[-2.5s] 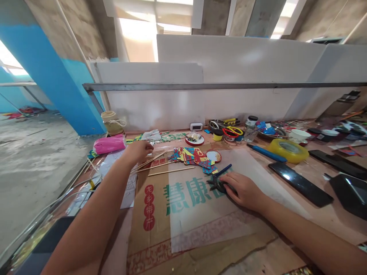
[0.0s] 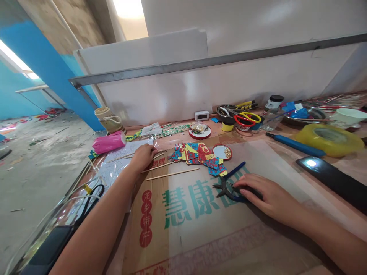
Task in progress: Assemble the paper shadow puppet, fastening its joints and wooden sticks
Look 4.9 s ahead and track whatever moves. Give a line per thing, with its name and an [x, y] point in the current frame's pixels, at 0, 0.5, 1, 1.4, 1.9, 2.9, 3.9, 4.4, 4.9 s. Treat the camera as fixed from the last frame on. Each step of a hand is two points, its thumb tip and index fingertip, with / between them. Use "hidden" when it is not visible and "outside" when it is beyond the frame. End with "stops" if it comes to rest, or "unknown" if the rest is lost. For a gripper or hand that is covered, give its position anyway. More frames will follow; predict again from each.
thin wooden stick: [161, 151] [159, 153] [202, 135] [241, 151] [230, 188] [210, 183] [141, 170] [137, 177] [169, 149]
thin wooden stick: [172, 174] [172, 174] [172, 174] [172, 174] hidden hidden [182, 171] [192, 164] [190, 151]
left hand: [159, 152]/[157, 147] [159, 160]/[155, 159] [188, 143]/[188, 143] [219, 154]/[231, 166] [221, 161]/[225, 171] [217, 175]/[221, 182] [183, 168]/[181, 167] [192, 172]/[192, 174] [191, 158]/[197, 159]
right hand: [241, 191]/[235, 189] [242, 191]/[236, 190] [253, 187]/[239, 182] [258, 191]/[239, 179] [256, 189]/[240, 182] [258, 182]/[245, 177] [253, 182]/[242, 176] [254, 185]/[242, 180] [254, 185]/[241, 181]

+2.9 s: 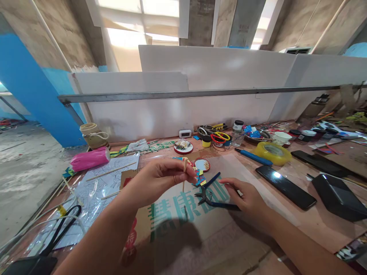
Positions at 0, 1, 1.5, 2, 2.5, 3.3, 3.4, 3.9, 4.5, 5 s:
thin wooden stick: [185, 173] [128, 183] [125, 189] [158, 159] [160, 167] [164, 171] [163, 170] [166, 167] [128, 193] [147, 195]
thin wooden stick: hidden [168, 184] [175, 177] [171, 163] [179, 176] [174, 185] [173, 186] [173, 187] [170, 174] [186, 182]
left hand: [191, 174]/[194, 179] [169, 180]/[166, 180] [176, 183]/[176, 185] [175, 167]/[180, 168] [183, 175]/[187, 177] [184, 173]/[189, 178] [184, 173]/[188, 178] [185, 169]/[187, 177] [171, 177]/[170, 175] [194, 182]/[187, 180]
right hand: [226, 185]/[218, 183] [224, 186]/[217, 183] [225, 189]/[216, 186] [225, 189]/[216, 187] [224, 189]/[216, 188] [224, 189]/[215, 188] [224, 190]/[215, 188] [223, 190]/[214, 188] [224, 194]/[217, 192] [215, 173]/[211, 172]

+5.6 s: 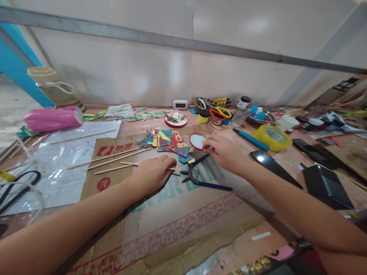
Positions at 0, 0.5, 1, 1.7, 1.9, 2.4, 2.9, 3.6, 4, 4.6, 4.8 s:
blue-handled pliers: [194, 175] [194, 175] [194, 174] [217, 158] stops
red-rimmed lid of gold fasteners: [198, 141] [161, 188] [173, 181] stops
thin wooden stick: [155, 167] [151, 158] [148, 157] stops
left hand: [172, 168]/[173, 167] [169, 156]/[171, 154] [170, 157]/[170, 157] stops
right hand: [204, 151]/[202, 153] [173, 202]/[173, 202] [193, 183]/[190, 168] [175, 197]/[170, 198] [183, 193]/[181, 196] [179, 179]/[172, 178] [179, 183]/[175, 184] [174, 182]/[173, 185] [173, 183]/[173, 186] [175, 180]/[170, 184] [176, 177]/[171, 180]

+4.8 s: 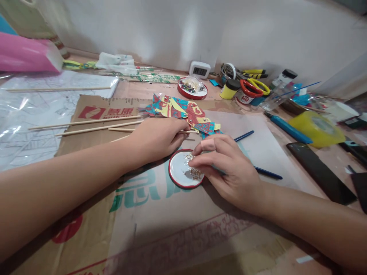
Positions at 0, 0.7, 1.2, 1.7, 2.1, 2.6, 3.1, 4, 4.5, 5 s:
thin wooden stick: [154, 131] [154, 131] [154, 146] [151, 150] [156, 146] [205, 132] [220, 132] [215, 130] [215, 117] [224, 66]
left hand: [183, 134]/[182, 136] [185, 134]/[184, 132] [182, 174]/[178, 175] [180, 174]/[183, 175] [182, 173]/[182, 170] [215, 141]/[198, 150] [239, 142]/[216, 150] [232, 146]/[214, 155] [233, 132]/[213, 148] [249, 89]/[213, 120]
right hand: [198, 164]/[190, 167] [201, 165]/[195, 166] [217, 161]/[211, 163] [213, 159]/[205, 160] [211, 156]/[203, 154] [220, 145]/[221, 142] [232, 148]/[242, 152] [232, 145]/[230, 148] [269, 175]/[245, 137] unknown

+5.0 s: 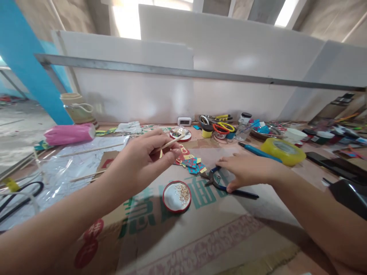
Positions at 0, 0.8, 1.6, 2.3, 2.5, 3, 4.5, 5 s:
blue-handled pliers: hidden [221, 162] [209, 147] [203, 167] [203, 162] [198, 171] [198, 176] [198, 175]
thin wooden stick: [171, 143] [170, 142] [171, 149] [180, 181] [182, 176] [171, 153] [167, 153] [166, 153]
left hand: [179, 150]/[173, 161] [176, 149]/[173, 157] [176, 150]/[177, 153] [187, 175]/[189, 174] [186, 171]/[189, 173] [174, 151]/[176, 150] [175, 154]/[178, 155] [177, 153]/[178, 155]

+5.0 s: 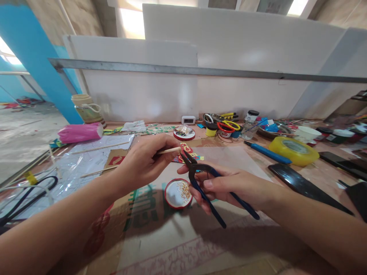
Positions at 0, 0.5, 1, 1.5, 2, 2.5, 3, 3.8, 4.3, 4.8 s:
blue-handled pliers: [199, 173] [199, 176] [200, 174] [198, 175] [199, 176] [200, 177] [198, 176] [199, 177] [214, 144] [218, 153]
thin wooden stick: [167, 150] [170, 164] [163, 145] [164, 146] [165, 147] [165, 149] [166, 145] [166, 148] [158, 134] [174, 155]
left hand: [178, 151]/[180, 153] [171, 154]/[178, 156] [177, 152]/[176, 157] [176, 154]/[178, 158] [177, 155]/[176, 161] [176, 156]/[176, 161] [178, 155]/[176, 159] [177, 157]/[176, 162] [173, 140]/[170, 146] [190, 162]/[185, 172]
right hand: [203, 188]/[180, 174] [204, 191]/[180, 179] [205, 190]/[181, 176] [199, 181]/[180, 177] [200, 178]/[178, 179] [201, 179]/[179, 181] [198, 176]/[179, 180] [199, 179]/[179, 185] [207, 153]/[204, 140] [205, 153]/[203, 147]

